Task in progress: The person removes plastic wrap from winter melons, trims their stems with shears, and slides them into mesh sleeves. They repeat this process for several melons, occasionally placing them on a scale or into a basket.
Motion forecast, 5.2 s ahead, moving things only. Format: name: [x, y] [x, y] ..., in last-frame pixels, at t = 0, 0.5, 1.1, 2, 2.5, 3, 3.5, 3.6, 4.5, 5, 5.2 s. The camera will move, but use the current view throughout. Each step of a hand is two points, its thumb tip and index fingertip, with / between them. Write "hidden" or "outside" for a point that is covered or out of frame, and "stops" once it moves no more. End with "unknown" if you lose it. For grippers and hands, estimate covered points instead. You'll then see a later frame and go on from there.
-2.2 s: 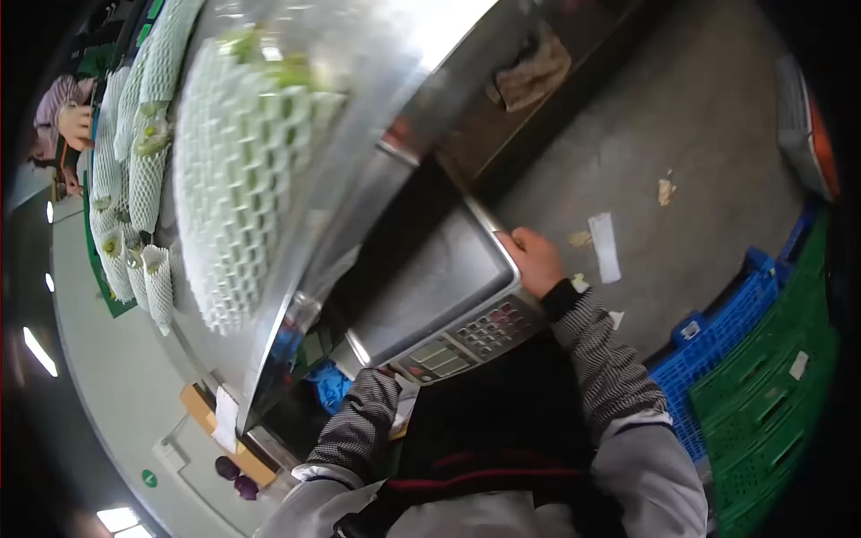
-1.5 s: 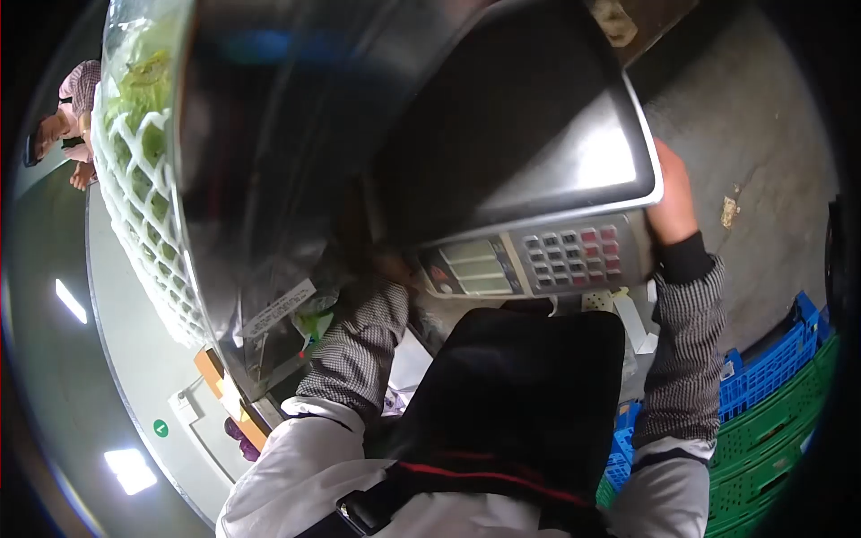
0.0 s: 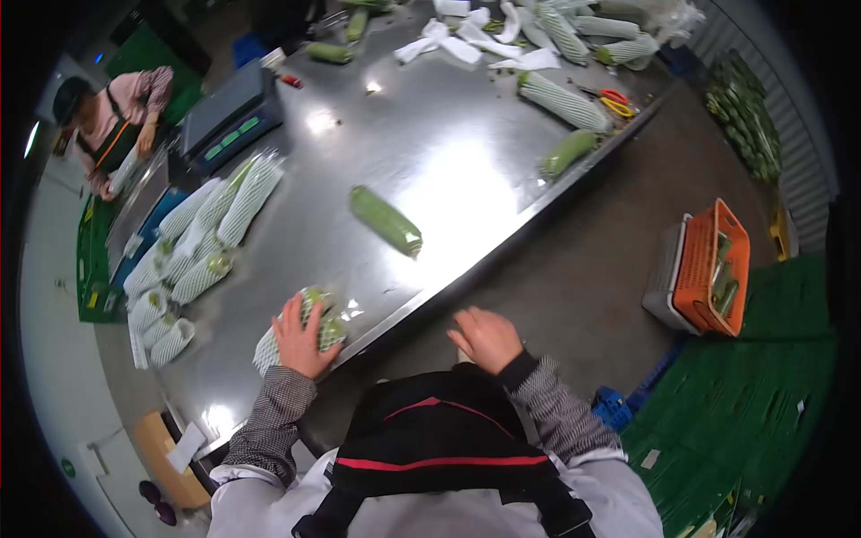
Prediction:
plastic-wrapped pack of netted melons: [299, 334] [282, 302] [294, 306] stops
plump green melon in plastic wrap: [569, 151] [569, 151] [571, 136] [563, 52] [580, 49] [600, 58] [608, 63] [615, 67] [703, 137] [736, 229] hidden
left hand: [335, 343]/[322, 302] [336, 283]/[304, 241] [522, 165]/[509, 145] [576, 74]/[546, 32] [594, 78]/[567, 45] [612, 88]/[588, 53] [600, 92]/[602, 58] [605, 96]/[608, 58] [643, 94]/[637, 91] [656, 102]/[652, 102] [653, 106]/[646, 103]
right hand: [453, 333]/[464, 325] [476, 272]/[485, 265] [545, 129]/[551, 118] [572, 51]/[547, 54] [600, 42]/[573, 42] [621, 51]/[593, 49] [626, 66]/[589, 58] [629, 68]/[595, 59] [718, 137]/[701, 123] [754, 235]/[743, 229] [727, 196]/[720, 195]

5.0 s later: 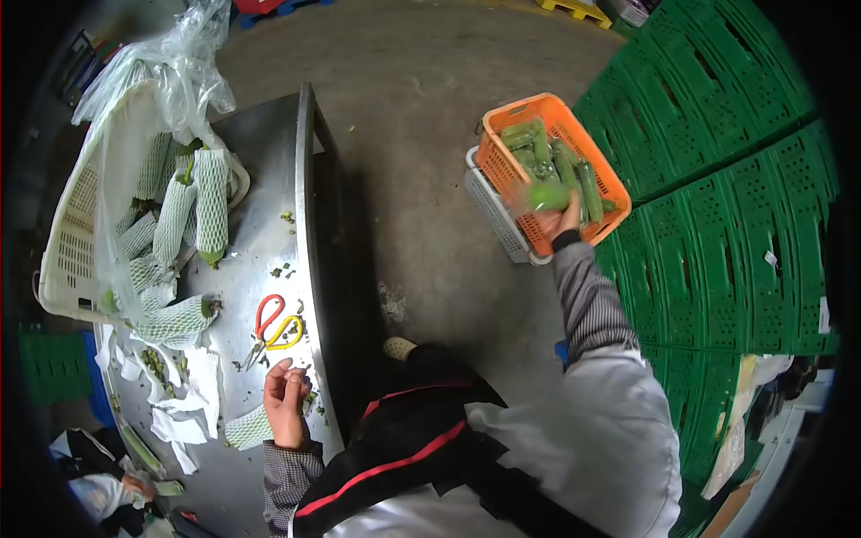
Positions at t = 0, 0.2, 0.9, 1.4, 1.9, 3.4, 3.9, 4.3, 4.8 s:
green melon in white mesh sleeve: [253, 428] [253, 428] [264, 426] [246, 472] [248, 493] [241, 491] [288, 494] [294, 527] [305, 525]
green melon in white mesh sleeve: [170, 328] [170, 328] [170, 328] [170, 328] [170, 328] [170, 328] [170, 328] [160, 326] [218, 428]
left hand: [292, 372]/[289, 360] [296, 384]/[289, 373] [289, 480]/[283, 472] [219, 483]/[219, 463] [225, 495]/[221, 477] [226, 510]/[221, 492] [263, 503]/[256, 507] [262, 503]/[243, 516] [215, 422]/[210, 413]
right hand: [577, 188]/[553, 187] [496, 179]/[485, 192] [275, 433]/[249, 411] [223, 478]/[248, 478] [206, 491]/[216, 492] [244, 522]/[238, 525] [233, 411]/[221, 394] [191, 334]/[175, 310] [245, 423]/[235, 404]

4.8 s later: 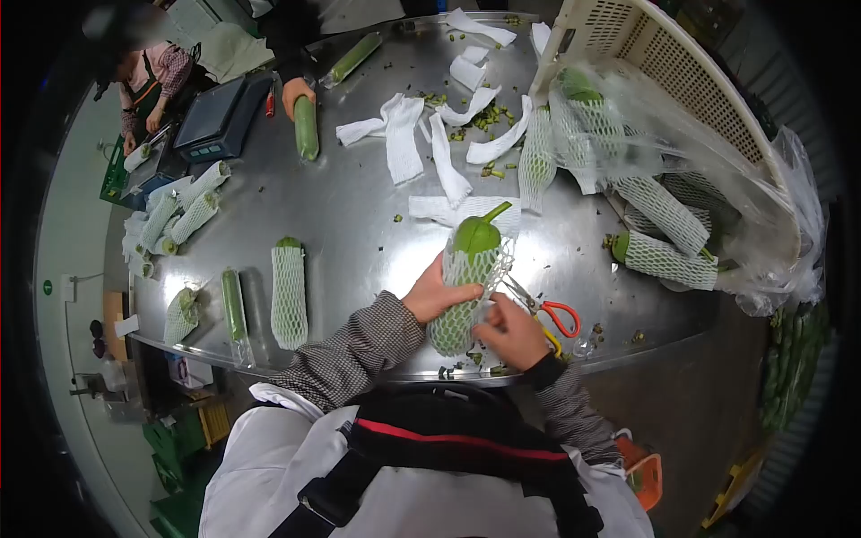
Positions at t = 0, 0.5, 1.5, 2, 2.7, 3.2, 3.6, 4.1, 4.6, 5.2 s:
slender green melon in plastic wrap: [234, 305] [234, 305] [234, 305] [234, 305] [234, 305] [234, 305] [234, 305] [234, 305] [216, 303] [251, 196]
green melon in white mesh sleeve: [465, 282] [397, 311] [384, 314] [380, 309] [334, 311] [339, 320] [344, 326] [271, 356] [238, 377] [241, 349]
shears with red and yellow handles: [543, 312] [528, 311] [464, 337] [514, 316] stops
left hand: [480, 292]/[475, 258] [411, 323]/[399, 282] [384, 346]/[377, 293] [394, 334]/[410, 311] [345, 334]/[329, 278] [328, 299]/[363, 295] [325, 298]/[357, 292] [242, 330]/[273, 320] [234, 364]/[250, 359] [231, 338]/[251, 330]
right hand: [476, 329]/[491, 304] [536, 330]/[551, 317] [450, 347]/[470, 354] [423, 336]/[420, 298] [323, 300]/[317, 259] [346, 373]/[350, 368] [335, 265]/[346, 259] [248, 293]/[262, 293] [220, 314]/[213, 315] [278, 197]/[267, 200]

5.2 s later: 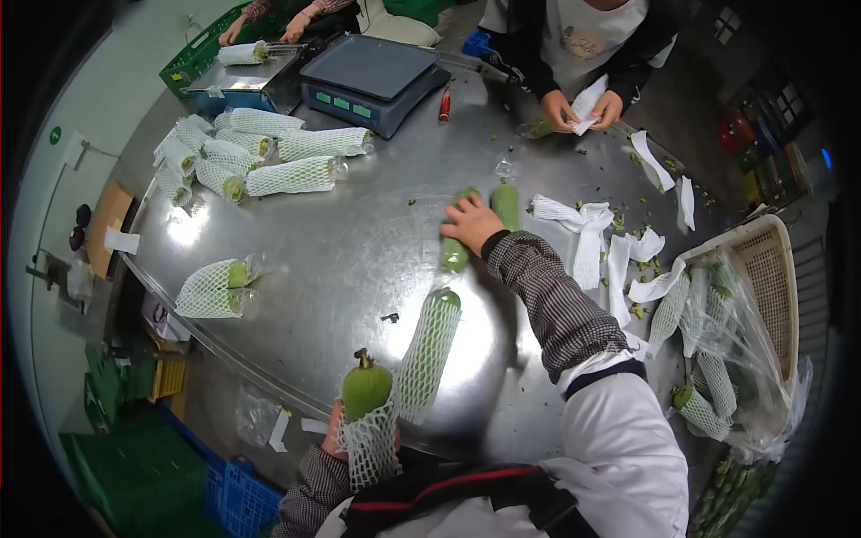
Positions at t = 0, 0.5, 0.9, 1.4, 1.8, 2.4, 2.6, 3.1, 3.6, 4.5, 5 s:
slender green melon in plastic wrap: [460, 231] [735, 282] [735, 282] [735, 282] [735, 282] [735, 282] [735, 282] [735, 282] [735, 282] [735, 282] hidden
green melon in white mesh sleeve: [369, 420] [450, 410] [567, 445] [616, 481] [650, 490] [590, 457] [610, 462] [604, 477] [623, 484] [620, 480] [582, 397]
left hand: [337, 389]/[387, 396] [430, 381]/[451, 374] [545, 421]/[546, 405] unknown
right hand: [457, 236]/[440, 230] [503, 373]/[496, 354] [605, 415]/[605, 404] [648, 429]/[642, 427] [671, 459]/[658, 446] [665, 423]/[660, 428] [649, 423]/[643, 431] [657, 429]/[646, 430] [660, 440]/[659, 439] [665, 428]/[657, 431] [638, 417]/[632, 427]

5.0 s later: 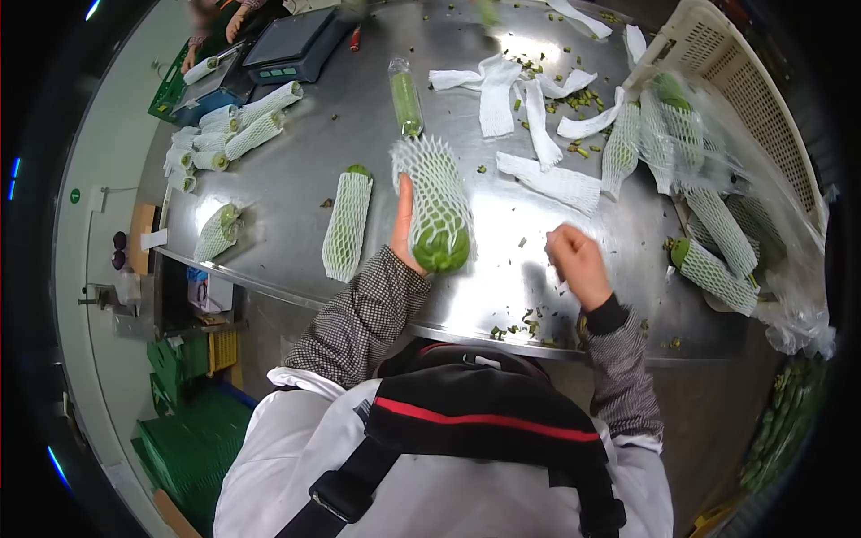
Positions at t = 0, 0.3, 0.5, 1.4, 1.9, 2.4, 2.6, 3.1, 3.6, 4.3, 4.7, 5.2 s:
green melon in white mesh sleeve: [435, 204] [428, 206] [415, 227] [391, 223] stops
green melon in white mesh sleeve: [620, 148] [620, 148] [620, 148] [607, 186] [511, 222] [477, 226] [479, 228] [499, 237] [502, 224] [501, 213] [510, 237] [495, 254]
shears with red and yellow handles: [600, 302] [600, 302] [600, 302] [600, 302] [600, 302] [598, 302] [590, 284] [577, 271] [619, 279] stops
left hand: [401, 176]/[451, 178] [405, 174]/[439, 179] [425, 218]/[419, 203] [503, 238]/[501, 220] [519, 257]/[510, 204] [473, 268]/[464, 208] [470, 267]/[465, 205] [477, 270]/[483, 208] [492, 237]/[535, 222] [503, 201]/[512, 204] [509, 283]/[511, 243] [471, 244]/[499, 255]
right hand: [548, 237]/[549, 253] [509, 265]/[518, 270] [564, 265]/[573, 262] [606, 189]/[602, 186] [588, 254]/[600, 250] [594, 318]/[607, 314] [568, 308]/[583, 298] [543, 288]/[558, 285] [560, 268]/[553, 245] [492, 281]/[536, 234] [545, 199]/[567, 155] [464, 299]/[464, 295]

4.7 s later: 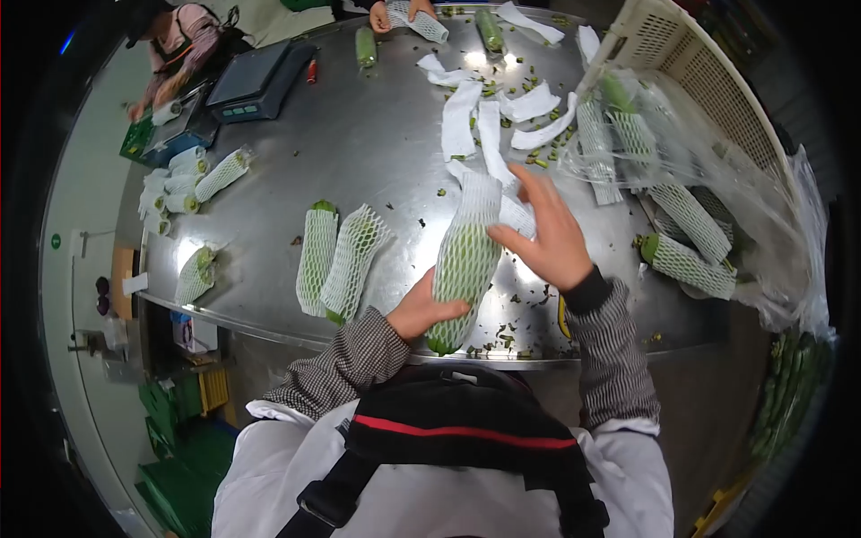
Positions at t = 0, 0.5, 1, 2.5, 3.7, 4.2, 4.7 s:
green melon in white mesh sleeve: [465, 264] [453, 282] [457, 318] [464, 314] [473, 321] [311, 270] [194, 188]
left hand: [470, 307]/[471, 267] [430, 274]/[461, 280] [435, 285]/[466, 304] [450, 272]/[502, 300] [451, 275]/[512, 304] [268, 250]/[321, 245] [188, 186]/[203, 179]
right hand: [495, 224]/[514, 177] [427, 328]/[426, 324] [473, 250]/[468, 252] [523, 252]/[526, 254] [518, 252]/[515, 247] [443, 216]/[458, 223] [273, 110]/[287, 121]

